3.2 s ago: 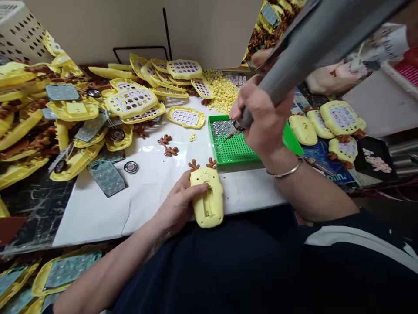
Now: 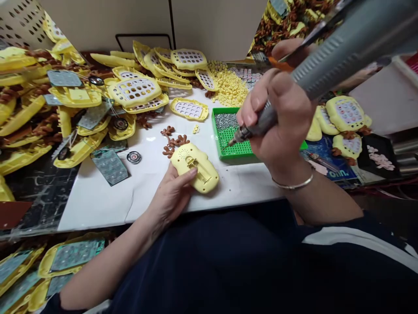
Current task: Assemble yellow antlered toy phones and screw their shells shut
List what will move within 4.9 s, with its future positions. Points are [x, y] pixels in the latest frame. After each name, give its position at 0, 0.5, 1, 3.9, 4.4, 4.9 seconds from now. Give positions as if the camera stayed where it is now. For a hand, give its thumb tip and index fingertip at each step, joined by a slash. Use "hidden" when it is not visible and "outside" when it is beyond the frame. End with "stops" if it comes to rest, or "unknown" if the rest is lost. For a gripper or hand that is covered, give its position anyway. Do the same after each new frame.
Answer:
yellow antlered toy phone: [195, 167] [194, 166] [198, 168] [208, 175] hidden hidden
grey electric screwdriver: [333, 61] [330, 73] [326, 85] outside stops
left hand: [202, 167]/[193, 149] [200, 165]/[190, 148] [205, 164]/[198, 151] [199, 189]/[213, 185] [214, 183]/[247, 177] [210, 180]/[227, 168]

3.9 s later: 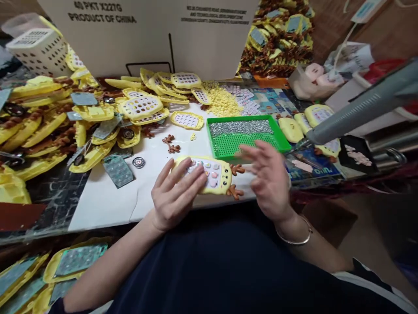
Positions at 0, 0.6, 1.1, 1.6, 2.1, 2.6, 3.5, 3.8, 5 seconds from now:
yellow antlered toy phone: [206, 176] hidden outside [363, 110] hidden hidden hidden hidden hidden
green circuit board: hidden hidden hidden hidden hidden hidden [81, 219] [89, 231] [100, 215]
small round black speaker: hidden hidden hidden hidden hidden hidden [116, 196] [117, 210] hidden
yellow plastic shell half: hidden hidden hidden hidden hidden hidden [56, 160] [57, 159] [62, 153]
left hand: [198, 184]/[209, 178] [211, 181]/[235, 167] [208, 179]/[221, 166] [164, 132]/[165, 127] [90, 121]/[95, 121] [98, 162]/[88, 159] [75, 224]/[73, 219] [84, 237]/[83, 237] [103, 208]/[96, 195]
right hand: [250, 177]/[245, 145] outside unknown

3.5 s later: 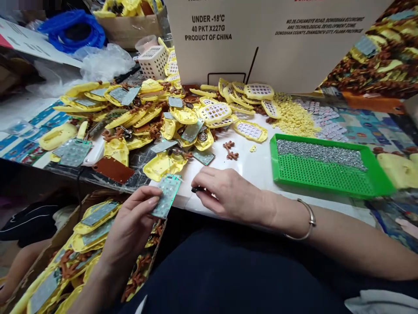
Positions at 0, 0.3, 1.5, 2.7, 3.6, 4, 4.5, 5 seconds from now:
green circuit board: [166, 195] [168, 207] [167, 194] [192, 191] [207, 197] [207, 195] [206, 192] hidden
small round black speaker: [197, 188] [197, 200] hidden hidden [242, 184] [223, 170] [225, 172] [227, 174]
yellow antlered back shell: [165, 166] [165, 166] [165, 166] [208, 181] [228, 183] [222, 180] [219, 177] [223, 177]
brown plastic antler: [186, 155] [186, 155] hidden [230, 176] [238, 169] [239, 172] [240, 175] [240, 178]
left hand: [164, 198]/[160, 193] [166, 210]/[163, 210] [171, 190]/[167, 177] [197, 181]/[195, 171] [208, 185]/[205, 186] [204, 188]/[204, 187] [204, 184]/[205, 183] [221, 186]/[221, 172]
right hand: [199, 192]/[194, 194] [200, 203]/[195, 208] [167, 159]/[169, 164] [192, 220]/[191, 219] [240, 185]/[235, 182] [222, 168]/[219, 171] [226, 174]/[226, 175] [239, 167]/[235, 168]

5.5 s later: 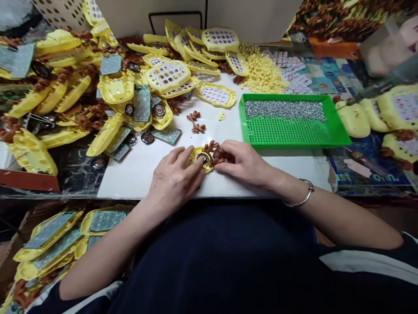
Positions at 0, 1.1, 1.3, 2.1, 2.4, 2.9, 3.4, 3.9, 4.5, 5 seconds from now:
green circuit board: hidden hidden hidden hidden hidden [183, 200] [208, 201] [209, 197] [205, 182] [233, 136]
small round black speaker: [203, 159] [203, 159] [202, 159] [203, 158] [203, 159] [201, 159] [207, 155] [210, 153] [213, 158] [213, 159]
yellow antlered back shell: [199, 160] [199, 161] [198, 161] [197, 160] [197, 160] [191, 165] [194, 166] [194, 163] [198, 165] [206, 157]
brown plastic antler: [219, 159] [217, 145] [209, 147] hidden hidden [206, 145] [212, 140] [214, 142] [218, 146] [220, 148]
left hand: [202, 169]/[202, 160] [201, 171]/[202, 159] [201, 171]/[203, 159] [200, 172]/[202, 160] [201, 171]/[203, 159] [195, 171]/[189, 142] [205, 164]/[199, 156] [209, 212]/[213, 192] [193, 187]/[202, 173] [219, 167]/[220, 163]
right hand: [214, 166]/[215, 163] [217, 161]/[217, 158] [213, 162]/[211, 160] [205, 147]/[205, 150] [204, 146]/[202, 147] [196, 205]/[206, 199] [212, 181]/[211, 171] [220, 159]/[210, 157] [214, 185]/[209, 172] [228, 147]/[222, 143]

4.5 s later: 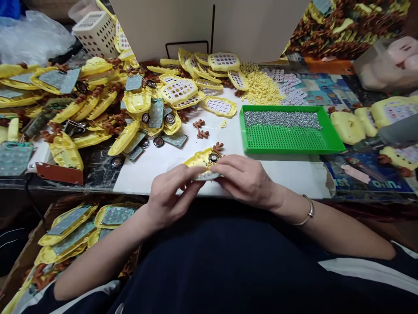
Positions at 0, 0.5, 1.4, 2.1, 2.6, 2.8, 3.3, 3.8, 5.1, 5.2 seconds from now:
green circuit board: [206, 176] [231, 139] [230, 155] [231, 158] [228, 148] [220, 147] [209, 152] [207, 153] [204, 158] [205, 161]
left hand: [196, 180]/[204, 168] [219, 167]/[221, 165] [212, 165]/[209, 172] [210, 165]/[211, 167] [209, 165]/[207, 171] [208, 167]/[206, 172] [210, 175]/[208, 172] [210, 175]/[208, 173] [196, 172]/[193, 137] [199, 175]/[195, 139]
right hand: [214, 180]/[210, 169] [227, 148]/[222, 145] [239, 156]/[227, 155] [237, 156]/[227, 159] [225, 154]/[228, 142] [221, 150]/[221, 147] [213, 151]/[205, 149] [210, 151]/[209, 153] [204, 155]/[205, 154] [205, 158]/[204, 157]

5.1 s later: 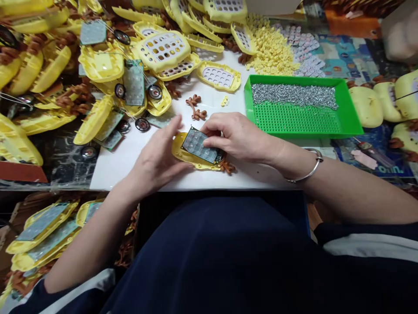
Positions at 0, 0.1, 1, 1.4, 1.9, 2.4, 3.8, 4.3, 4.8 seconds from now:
grey electric screwdriver: [414, 91] [414, 91] [414, 91] outside outside outside hidden hidden hidden
green circuit board: [202, 146] [204, 150] [215, 161] [222, 164] [226, 160] [238, 161] stops
small round black speaker: hidden hidden hidden hidden [239, 160] [250, 159] stops
yellow antlered back shell: [197, 154] [199, 156] [211, 164] [220, 166] [226, 162] [238, 162] stops
brown plastic antler: hidden hidden hidden hidden [247, 148] [259, 148] stops
left hand: [193, 164]/[188, 119] [197, 168]/[191, 122] [215, 175]/[193, 128] [219, 173]/[218, 164] [218, 169]/[221, 171] [231, 169]/[235, 172] [227, 170]/[231, 175] stops
right hand: [202, 142]/[203, 141] [204, 146]/[202, 144] [212, 154]/[206, 153] [211, 152]/[208, 153] unknown

